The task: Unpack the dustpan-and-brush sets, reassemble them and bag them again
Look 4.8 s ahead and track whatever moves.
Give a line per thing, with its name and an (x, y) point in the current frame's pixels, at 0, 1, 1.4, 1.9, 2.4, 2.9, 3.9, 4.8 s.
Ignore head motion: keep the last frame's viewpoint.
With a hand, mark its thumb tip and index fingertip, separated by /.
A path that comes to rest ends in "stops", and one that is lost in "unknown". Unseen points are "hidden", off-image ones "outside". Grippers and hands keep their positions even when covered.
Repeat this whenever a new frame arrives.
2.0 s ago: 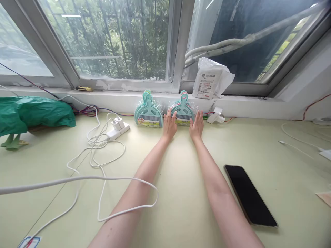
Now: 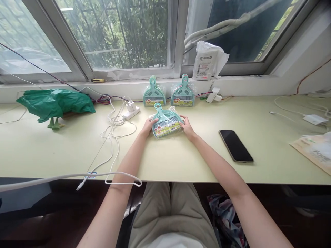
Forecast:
teal dustpan: (167, 122) (165, 117) (172, 118) (173, 120) (179, 118) (183, 116) (173, 126) (179, 134)
small teal hand brush: (166, 121) (164, 115) (171, 117) (172, 120) (178, 117) (181, 115) (172, 125) (177, 133)
colorful paper label strip: (168, 128) (170, 122) (179, 123) (179, 124) (186, 121) (188, 120) (200, 116) (220, 122)
clear plastic bag: (167, 123) (166, 118) (171, 120) (169, 122) (154, 115) (136, 112) (143, 124) (143, 124)
left hand: (159, 119)/(158, 119) (157, 117)/(158, 115) (163, 127)/(165, 123) (161, 122)/(163, 125) (143, 115)/(148, 116) (138, 117)/(130, 107) (164, 118)/(166, 123) (173, 123)/(173, 127)
right hand: (179, 121)/(179, 116) (174, 123)/(173, 127) (181, 120)/(186, 119) (182, 120)/(183, 119) (188, 118)/(189, 116) (191, 118)/(192, 116) (204, 115)/(202, 119) (178, 124)/(178, 127)

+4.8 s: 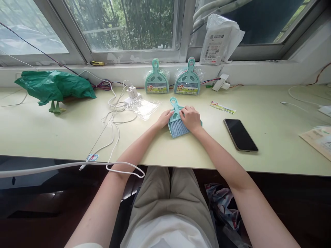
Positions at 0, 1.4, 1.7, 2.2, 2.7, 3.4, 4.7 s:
teal dustpan: (181, 122) (178, 120) (172, 120) stops
small teal hand brush: (178, 121) (210, 108) (197, 119) stops
left hand: (175, 110)/(175, 115) (169, 110)/(168, 116) (163, 111)/(162, 116) (160, 109)/(158, 116) (153, 100)/(156, 107) (155, 103)/(158, 111) (156, 101)/(160, 109)
right hand: (180, 111)/(180, 115) (213, 98)/(207, 105) (197, 109)/(198, 111) (198, 111)/(198, 112) (209, 104)/(206, 109) (195, 99)/(192, 102) (188, 95)/(185, 95)

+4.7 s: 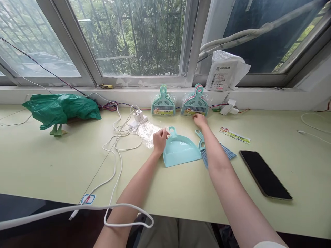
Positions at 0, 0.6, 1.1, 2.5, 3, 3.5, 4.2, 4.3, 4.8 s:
teal dustpan: (180, 149) (180, 150) (180, 150) (200, 149) (201, 147) stops
small teal hand brush: (212, 150) (209, 150) (213, 151) (201, 150) (204, 152) stops
left hand: (165, 128)/(169, 137) (168, 130)/(170, 137) (170, 135)/(166, 141) (187, 146)/(181, 153) (188, 154)/(189, 153) (182, 148)/(188, 146) stops
right hand: (196, 119)/(192, 117) (201, 128)/(198, 128) (205, 142)/(208, 140) (194, 145)/(195, 142) (193, 146)/(193, 144) stops

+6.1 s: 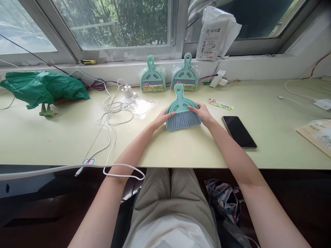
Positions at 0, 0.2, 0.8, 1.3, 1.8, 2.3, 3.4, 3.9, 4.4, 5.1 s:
teal dustpan: (183, 114) (182, 114) (177, 111) (167, 104) (162, 102) (164, 104) (175, 108) stops
small teal hand brush: (182, 112) (182, 112) (176, 110) (167, 102) (161, 101) (164, 102) (175, 106) stops
colorful paper label strip: (220, 104) (220, 104) (219, 105) (191, 111) (193, 112) (192, 114) (179, 113) stops
left hand: (175, 109)/(176, 105) (176, 113)/(177, 108) (170, 111)/(170, 107) (161, 105)/(159, 103) (156, 102)/(154, 100) (158, 105)/(156, 102) (172, 108)/(169, 106) (173, 113)/(169, 105) stops
right hand: (187, 107)/(188, 107) (187, 107)/(187, 107) (207, 108)/(213, 105) (194, 111)/(193, 113) (189, 114)/(188, 109) (196, 109)/(198, 105) (183, 110)/(188, 110) stops

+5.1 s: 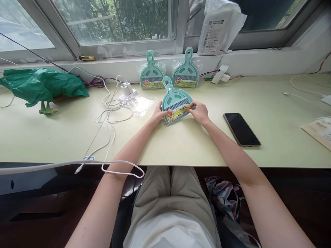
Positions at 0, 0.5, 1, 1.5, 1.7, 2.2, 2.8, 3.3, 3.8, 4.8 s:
small teal hand brush: (176, 103) (173, 99) (174, 98) (175, 98) (175, 98) (175, 98) (176, 99) (176, 101) (175, 103) (172, 109)
clear plastic bag: (140, 104) (140, 104) (140, 104) (140, 104) (140, 104) (140, 104) (140, 104) (137, 102) (144, 97) (143, 95)
left hand: (173, 111)/(169, 101) (171, 108)/(165, 99) (171, 107)/(166, 96) (171, 106)/(167, 98) (171, 107)/(167, 97) (171, 107)/(167, 97) (172, 107)/(168, 98) (155, 106)/(154, 98) (150, 107)/(155, 109) (148, 105)/(152, 103)
right hand: (185, 109)/(189, 110) (185, 102)/(188, 100) (180, 105)/(179, 106) (179, 108)/(179, 107) (179, 108)/(179, 107) (178, 108)/(179, 107) (179, 108)/(179, 107) (179, 108)/(180, 108) (180, 109)/(181, 108) (179, 113)/(179, 110)

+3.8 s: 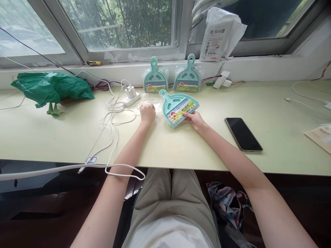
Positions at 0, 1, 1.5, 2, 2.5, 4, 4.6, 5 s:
teal dustpan: (179, 108) (176, 114) (176, 113) (181, 102) (179, 104) (185, 98) (181, 103) (181, 102)
small teal hand brush: (177, 107) (175, 112) (174, 111) (180, 100) (178, 101) (184, 96) (180, 101) (180, 100)
colorful paper label strip: (183, 113) (181, 116) (179, 116) (184, 109) (182, 110) (189, 106) (185, 111) (185, 111)
clear plastic bag: (148, 101) (147, 99) (159, 96) (162, 83) (170, 84) (182, 86) (179, 92) (179, 92)
left hand: (153, 110)/(157, 112) (150, 108)/(155, 106) (161, 109)/(168, 105) (147, 94)/(147, 92) (169, 108)/(172, 105) (178, 114)/(180, 107) (177, 113)/(176, 104) (176, 113)/(173, 101)
right hand: (182, 113)/(182, 111) (181, 116)/(181, 114) (178, 116)/(179, 114) (183, 109)/(185, 108) (182, 110)/(183, 109) (188, 107)/(190, 103) (182, 111)/(185, 108) (183, 111)/(185, 107)

